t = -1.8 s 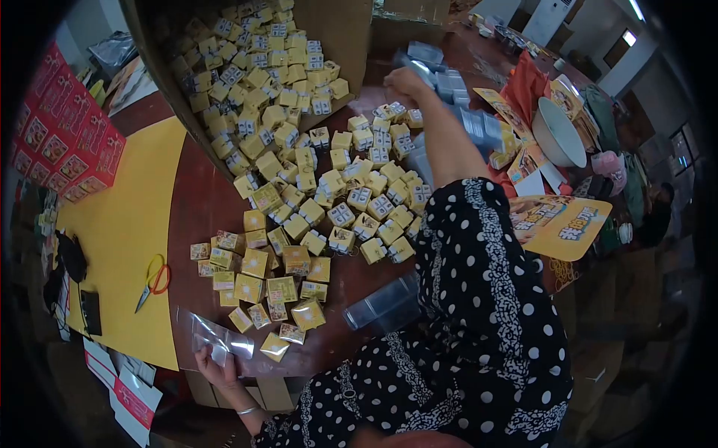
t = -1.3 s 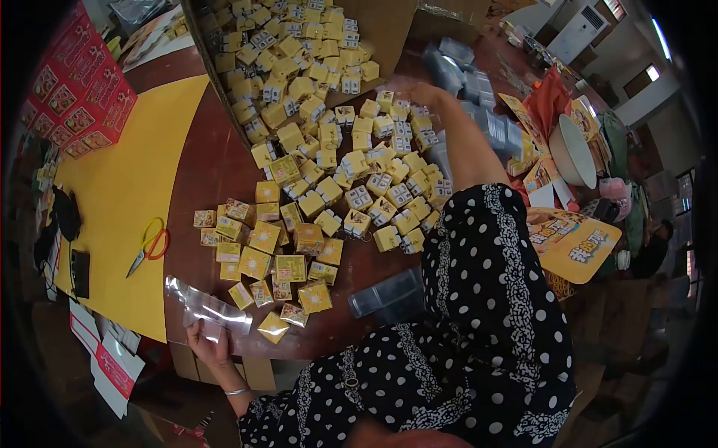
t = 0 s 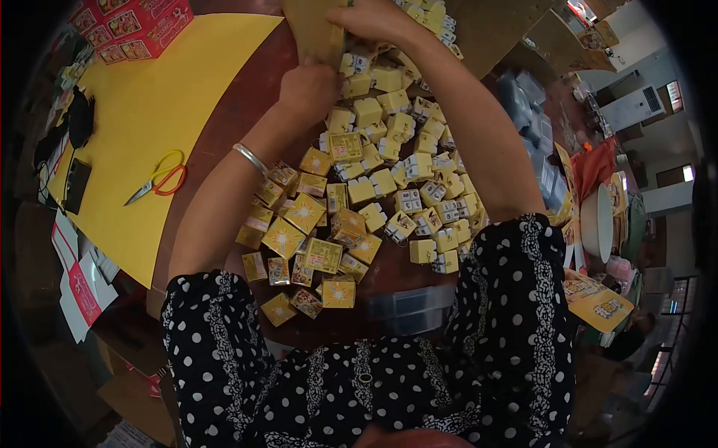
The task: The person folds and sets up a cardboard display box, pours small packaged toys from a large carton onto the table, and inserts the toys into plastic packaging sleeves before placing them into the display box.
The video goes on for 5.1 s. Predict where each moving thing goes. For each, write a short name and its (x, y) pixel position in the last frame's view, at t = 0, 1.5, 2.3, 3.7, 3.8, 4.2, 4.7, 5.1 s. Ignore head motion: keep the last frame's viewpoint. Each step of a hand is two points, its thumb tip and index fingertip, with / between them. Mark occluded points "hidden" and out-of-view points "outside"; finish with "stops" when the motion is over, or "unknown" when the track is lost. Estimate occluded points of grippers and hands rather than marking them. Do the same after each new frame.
large brown cardboard carton: (415, 28) (406, 15) (418, 16) (508, 243) (508, 243) (508, 243) hidden hidden
yellow and white cardboard display box: (590, 302) (590, 302) (590, 302) (518, 306) (514, 307) (518, 297) (519, 304) (519, 304)
clear plastic packaging sleeve: hidden hidden hidden (419, 380) (426, 369) (442, 350) (441, 370) (421, 362)
left hand: (343, 81)/(321, 83) (304, 71)/(289, 70) (308, 85)/(296, 85) (413, 383)/(423, 370) (422, 375)/(434, 342) (448, 348)/(463, 313) (439, 398)/(440, 341) (424, 377)/(413, 345)
right hand: (306, 42)/(324, 43) (470, 58)/(474, 61) (485, 60)/(486, 67) (485, 353)/(490, 348) (476, 352)/(481, 350) (466, 338)/(470, 335) (469, 369)/(468, 363) (448, 355)/(459, 329)

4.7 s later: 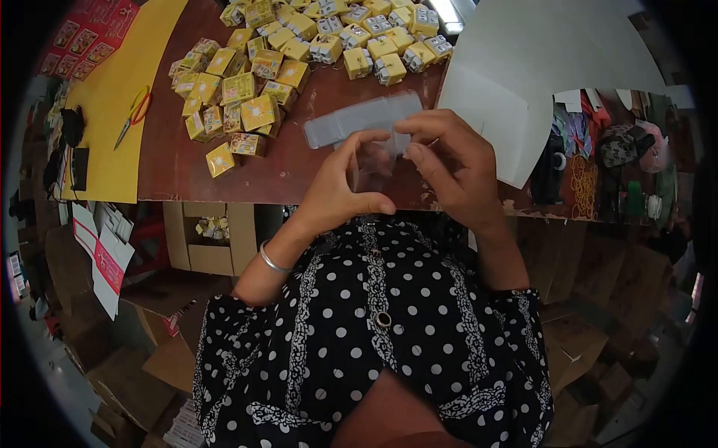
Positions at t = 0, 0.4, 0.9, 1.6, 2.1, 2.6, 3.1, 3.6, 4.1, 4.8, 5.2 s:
clear plastic packaging sleeve: (379, 160) (355, 161) (347, 179) (282, 209) (279, 199) (284, 217) (272, 242) (269, 203) (289, 188) (293, 184) (304, 183)
small yellow printed box: (247, 144) (247, 144) (247, 144) (247, 144) (247, 144) (247, 144) (253, 137) (358, 149) (361, 183) (363, 150) (362, 127)
left hand: (392, 211)/(386, 137) (379, 196)/(334, 134) (363, 203)/(318, 150) (236, 215)/(321, 196) (272, 214)/(279, 159) (294, 237)/(270, 189) (275, 269)/(251, 222) (267, 217)/(253, 174) (294, 198)/(276, 160) (299, 198)/(279, 162) (310, 194)/(284, 157)
right hand: (418, 148)/(408, 131) (382, 135)/(389, 98) (358, 145)/(353, 148) (277, 177)/(269, 176) (277, 165)/(272, 164) (273, 143)/(274, 145) (259, 134)/(260, 121) (376, 132)/(370, 140) (352, 143)/(373, 117) (372, 145)/(370, 132) (371, 144)/(363, 115)

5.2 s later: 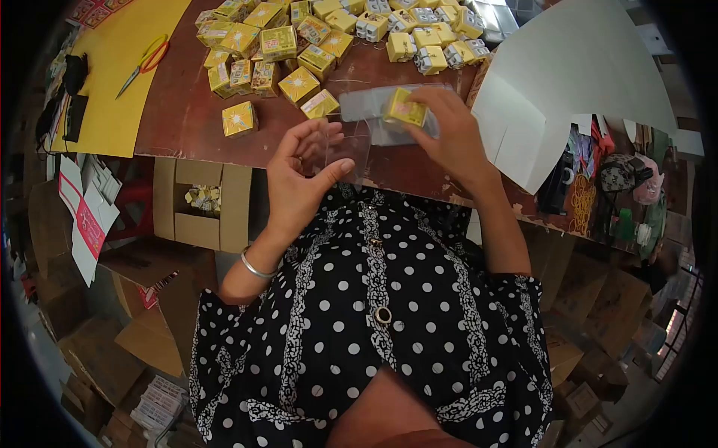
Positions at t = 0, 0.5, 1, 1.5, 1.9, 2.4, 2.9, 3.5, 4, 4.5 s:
clear plastic packaging sleeve: (342, 151) (363, 146) (378, 146) (388, 137) (400, 148) (406, 185) (399, 201) (401, 197) (429, 189) (434, 192)
small yellow printed box: (406, 108) (389, 110) (385, 123) (393, 122) (402, 136) (407, 168) (401, 187) (403, 183) (430, 171) (436, 175)
left hand: (348, 163)/(324, 122) (370, 168)/(343, 115) (383, 167)/(357, 109) (388, 156)/(367, 103) (397, 156)/(385, 112) (399, 170)/(392, 147) (400, 198)/(397, 167) (397, 190)/(397, 166) (420, 174)/(416, 157) (429, 178)/(425, 160)
right hand: (412, 125)/(411, 96) (408, 131)/(400, 98) (405, 129)/(393, 105) (412, 130)/(408, 110) (423, 152)/(424, 109) (425, 166)/(426, 157) (409, 178)/(410, 169) (416, 180)/(417, 175) (578, 208)/(574, 207) (569, 209)/(564, 211)

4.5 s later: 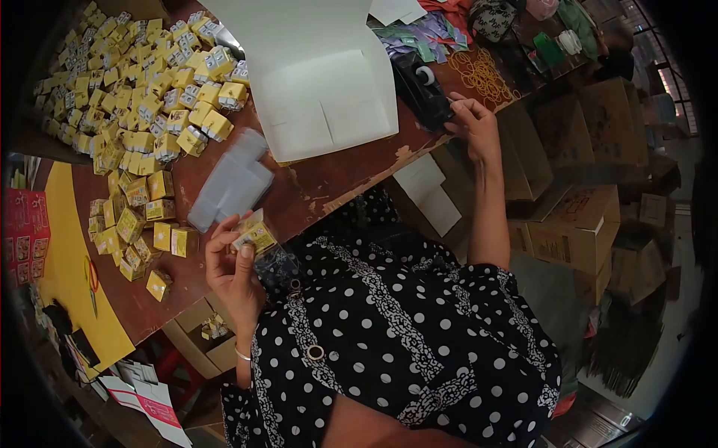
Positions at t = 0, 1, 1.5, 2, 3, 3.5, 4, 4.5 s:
clear plastic packaging sleeve: (265, 249) (213, 222) (218, 223) (208, 226) (202, 264) (177, 273) (202, 269) (219, 250)
small yellow printed box: (255, 235) (211, 218) (216, 220) (206, 223) (204, 270) (187, 283) (214, 284) (226, 261)
yellow toy keychain: hidden (192, 146) (192, 146) (192, 146) (183, 145) (170, 224) (196, 243) (210, 188)
left hand: (248, 246)/(236, 234) (238, 240)/(221, 238) (243, 237)/(228, 235) (220, 243)/(195, 232) (215, 285)/(190, 253) (179, 303)/(175, 250) (205, 308)/(202, 245) (242, 278)/(211, 242)
right hand: (455, 102)/(453, 109) (260, 217)/(252, 214) (237, 220)/(231, 201) (233, 241)/(208, 197) (196, 146)/(173, 139) (188, 220)/(155, 211) (212, 252)/(189, 226) (217, 193)/(206, 159)

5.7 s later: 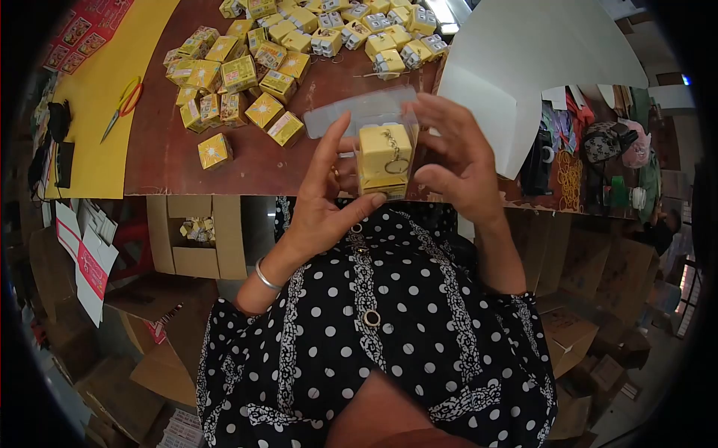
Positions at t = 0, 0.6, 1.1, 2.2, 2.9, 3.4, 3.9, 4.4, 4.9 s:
clear plastic packaging sleeve: (385, 155) (377, 208) (376, 199) (381, 213) (390, 221) (386, 222) (388, 217) (419, 156) (415, 153)
small yellow printed box: (384, 185) (376, 229) (376, 218) (378, 232) (381, 240) (379, 240) (383, 235) (417, 176) (409, 171)
yellow toy keychain: (384, 151) (378, 196) (377, 187) (384, 201) (405, 212) (402, 214) (401, 210) (431, 156) (421, 149)
left hand: (384, 200)/(351, 118) (368, 209)/(362, 172) (374, 201)/(373, 168) (381, 206)/(378, 173) (389, 213)/(387, 194) (385, 223)/(385, 199) (384, 219)/(384, 193) (412, 186)/(422, 166) (404, 181)/(417, 163)
right hand: (413, 165)/(421, 105) (394, 196)/(391, 178) (386, 188)/(385, 172) (389, 186)/(397, 185) (557, 183)/(554, 185) (555, 183)/(549, 185) (549, 196)/(544, 197) (497, 180)/(493, 173) (435, 159)/(443, 139)

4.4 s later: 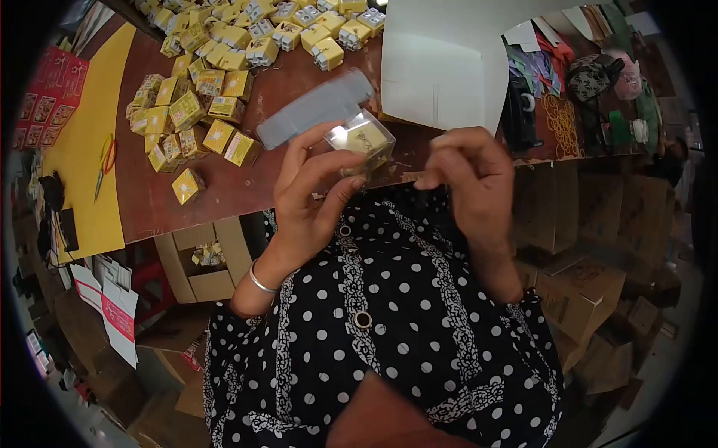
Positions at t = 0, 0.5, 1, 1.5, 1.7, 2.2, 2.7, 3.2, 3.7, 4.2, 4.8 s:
clear plastic packaging sleeve: (361, 143) (357, 141) (364, 144) (367, 130) (371, 124) (430, 45) (400, 29) stops
small yellow printed box: (368, 164) (359, 161) (369, 159) (380, 158) (381, 147) (415, 40) (399, 36) stops
yellow toy keychain: (365, 141) (357, 137) (365, 144) (362, 119) (369, 115) (443, 47) (401, 23) stops
clear plastic packaging sleeve: (314, 110) (314, 110) (314, 110) (314, 110) (314, 110) (314, 110) (314, 110) (323, 116) (333, 115) (338, 157) (307, 206)
left hand: (357, 178)/(357, 155) (349, 174)/(352, 153) (356, 177)/(360, 157) (356, 152)/(343, 117) (363, 144)/(342, 101) (401, 136)/(410, 98) (381, 142)/(383, 107) (288, 139)/(262, 113) (305, 108)/(297, 99) (310, 160)/(292, 126) (267, 241)/(264, 202)
right hand: (449, 149)/(443, 142) (376, 143)/(379, 119) (383, 142)/(370, 103) (446, 95)/(424, 101) (445, 92)/(426, 94) (440, 65)/(455, 30) (411, 37)/(407, 11) (380, 62)/(372, 36) (373, 101)/(362, 80) (348, 159)/(323, 131) (235, 156)/(232, 124)

